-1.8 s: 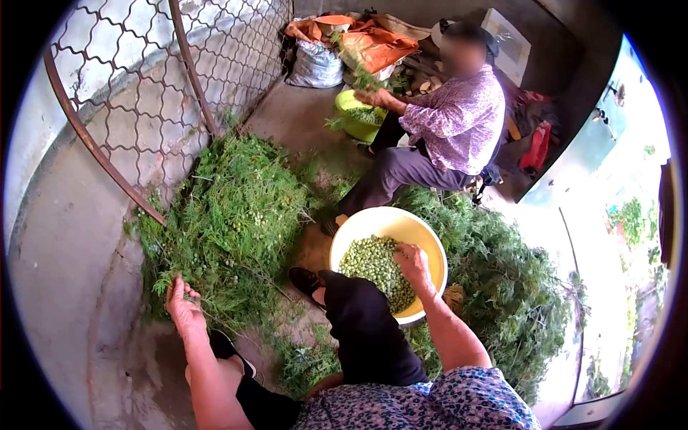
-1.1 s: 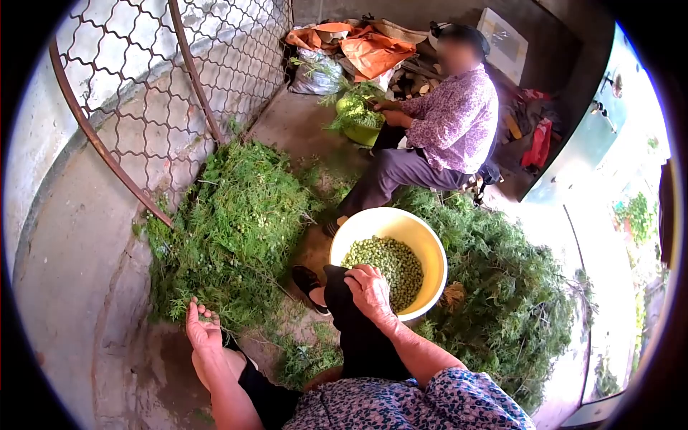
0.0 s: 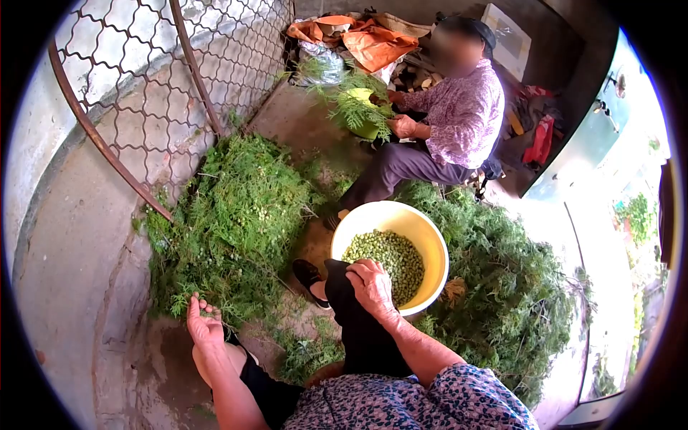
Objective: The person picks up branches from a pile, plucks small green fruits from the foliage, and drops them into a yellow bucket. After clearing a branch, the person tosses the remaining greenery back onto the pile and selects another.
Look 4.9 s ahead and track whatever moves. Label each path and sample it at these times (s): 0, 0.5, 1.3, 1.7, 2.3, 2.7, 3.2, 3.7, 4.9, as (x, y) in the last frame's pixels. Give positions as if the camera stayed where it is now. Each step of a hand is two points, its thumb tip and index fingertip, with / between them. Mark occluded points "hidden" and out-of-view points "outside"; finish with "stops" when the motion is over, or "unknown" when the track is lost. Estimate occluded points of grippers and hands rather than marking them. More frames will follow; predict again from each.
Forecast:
green cypress branch: (231, 305) (232, 305) (229, 300) (231, 304) (265, 271) hidden hidden hidden hidden
left hand: (190, 297)/(194, 292) (190, 297)/(193, 292) (187, 294)/(190, 284) (187, 297)/(191, 291) (193, 295)/(199, 287) (175, 282)/(180, 282) (177, 257)/(181, 257) (171, 251)/(176, 247) (175, 235)/(175, 235)

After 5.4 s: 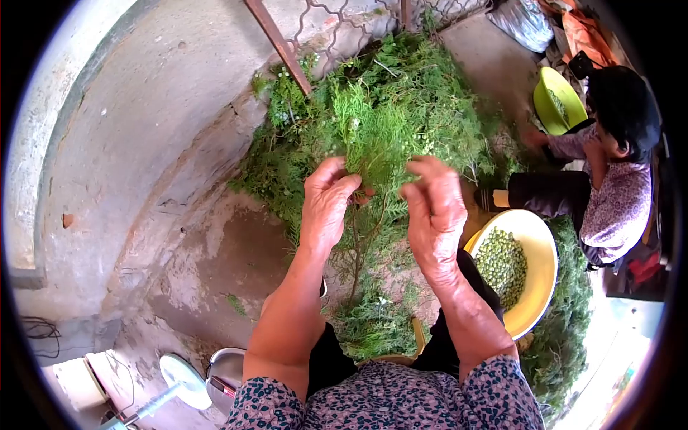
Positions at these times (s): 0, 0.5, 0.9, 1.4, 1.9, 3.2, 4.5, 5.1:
forked green cypress branch: (368, 177) (394, 171) (380, 176) (392, 179) (399, 186) (385, 193) (383, 187) (396, 197)
left hand: (358, 177)/(357, 168) (387, 187)/(389, 170) (381, 171)/(383, 173) (397, 182)/(397, 191) (404, 187)/(405, 196) (369, 162)/(384, 169) (391, 170)/(397, 175) (410, 190)/(403, 204)
right hand: (412, 188)/(412, 175) (403, 191)/(400, 179) (402, 192)/(401, 180) (412, 183)/(408, 183) (415, 186)/(410, 177) (436, 178)/(430, 177) (441, 170)/(432, 173) (415, 181)/(416, 173)

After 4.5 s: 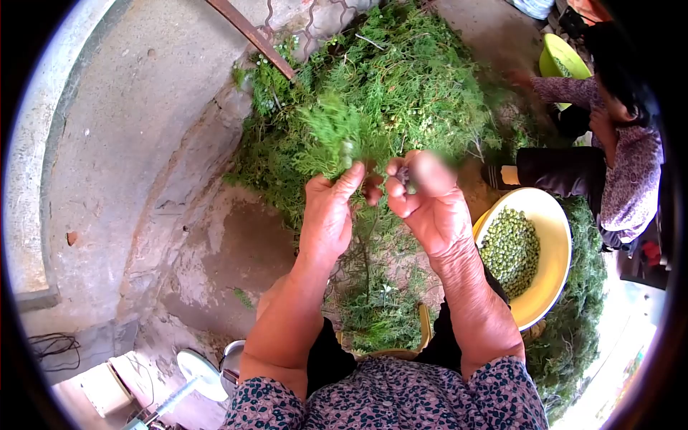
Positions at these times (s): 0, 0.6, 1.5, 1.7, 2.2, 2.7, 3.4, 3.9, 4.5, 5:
forked green cypress branch: (353, 181) (372, 189) (367, 191) (375, 191) (382, 201) (387, 183) (393, 189) (401, 196) (399, 198) (392, 182)
handful of small green fruits: (406, 181) (415, 183) (427, 188) (442, 172) hidden hidden hidden hidden hidden hidden
left hand: (358, 160)/(371, 164) (388, 181)/(383, 197) (381, 182)/(379, 196) (387, 188)/(388, 197) (389, 196)/(387, 202) (384, 185)/(382, 197) (381, 192)/(383, 196) (373, 199)/(378, 196) (394, 194)/(401, 186) (385, 176)/(398, 185)
right hand: (421, 155)/(411, 160) (392, 169)/(394, 159) (419, 159)/(420, 155) (445, 143)/(444, 142) (406, 174)/(399, 168) (406, 173)/(400, 168) (420, 176)/(408, 168) (441, 187)/(411, 173) (432, 166)/(421, 163) (403, 195)/(396, 173)

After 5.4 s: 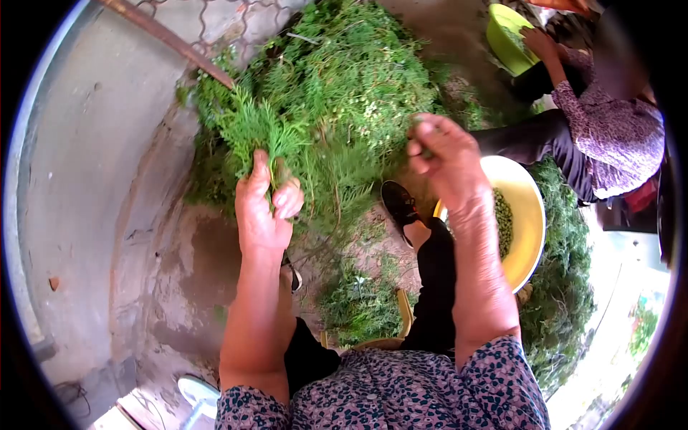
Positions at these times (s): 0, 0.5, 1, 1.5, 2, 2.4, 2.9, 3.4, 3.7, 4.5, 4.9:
forked green cypress branch: (296, 177) (293, 196) (289, 196) (302, 175) (290, 188) (288, 195) (303, 206) (308, 207) (307, 209) (315, 209) (320, 205)
handful of small green fruits: hidden hidden hidden hidden hidden hidden (316, 159) (324, 172) (340, 165) (334, 165) (330, 165)
left hand: (255, 155)/(280, 174) (238, 161)/(260, 172) (233, 176)/(257, 187) (224, 163)/(221, 157) (291, 174)/(283, 165) (294, 177)/(291, 163) (311, 177)/(313, 170) (308, 174)/(310, 172) (310, 175)/(312, 171) (319, 186)/(321, 181) (316, 178)/(317, 169)
right hand: (421, 125)/(413, 122) (487, 226)/(485, 219) (357, 213)/(369, 198) (319, 196)/(322, 204) (298, 219)/(309, 202) (306, 226)/(304, 194) (313, 178)/(322, 153) (327, 163)/(324, 162) (358, 146)/(347, 147) (319, 171)/(323, 158) (333, 161)/(327, 149)

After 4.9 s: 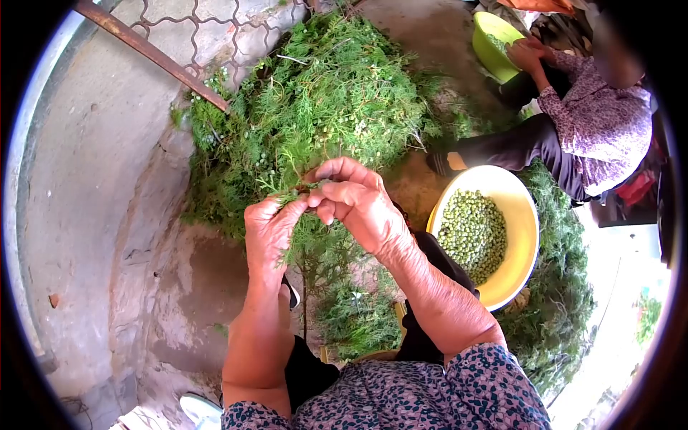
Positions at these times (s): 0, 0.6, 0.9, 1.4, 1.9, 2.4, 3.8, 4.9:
forked green cypress branch: (312, 226) (307, 227) (310, 222) (303, 226) (297, 227) (295, 229) (300, 224) (305, 230)
handful of small green fruits: (320, 187) hidden hidden hidden hidden hidden hidden (341, 181)
left hand: (307, 200)/(309, 191) (310, 206)/(309, 206) (311, 204)/(309, 211) (304, 208)/(299, 211) (295, 213)/(300, 208) (295, 208)/(290, 214) (300, 194)/(309, 197) (297, 199)/(313, 210)
right hand: (323, 183)/(317, 172) (308, 200)/(302, 186) (308, 202)/(306, 189) (306, 194)/(306, 187) (302, 198)/(303, 188) (292, 199)/(294, 182) (347, 153)/(337, 160) (341, 183)/(335, 170)

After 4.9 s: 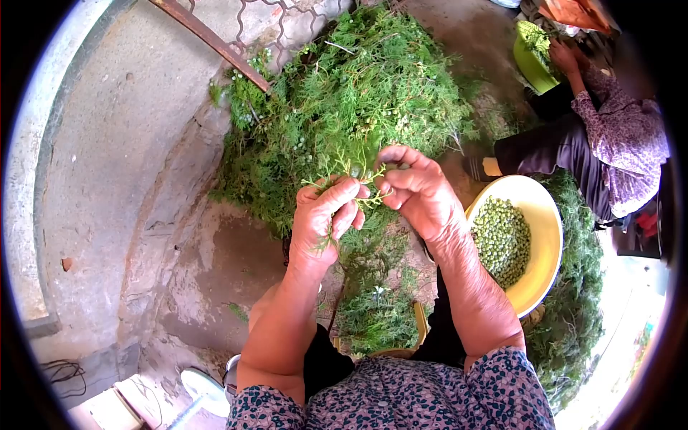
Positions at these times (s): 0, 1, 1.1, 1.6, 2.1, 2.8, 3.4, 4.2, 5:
forked green cypress branch: (353, 213) (355, 217) (362, 219) (373, 219) (359, 210) (289, 230) (283, 221) (251, 221) (469, 143)
left hand: (348, 180)/(363, 194) (354, 183)/(358, 195) (353, 185)/(358, 205) (355, 175)/(359, 199) (345, 171)/(352, 184) (215, 172)/(225, 182) (219, 177)/(234, 195) (159, 205)/(174, 220) (192, 173)/(197, 170)
right hand: (394, 170)/(387, 157) (370, 187)/(370, 189) (372, 188)/(364, 180) (372, 191)/(367, 178) (391, 176)/(393, 163) (521, 233)/(522, 228) (320, 244)/(335, 216) (335, 275)/(339, 242) (502, 226)/(487, 232)

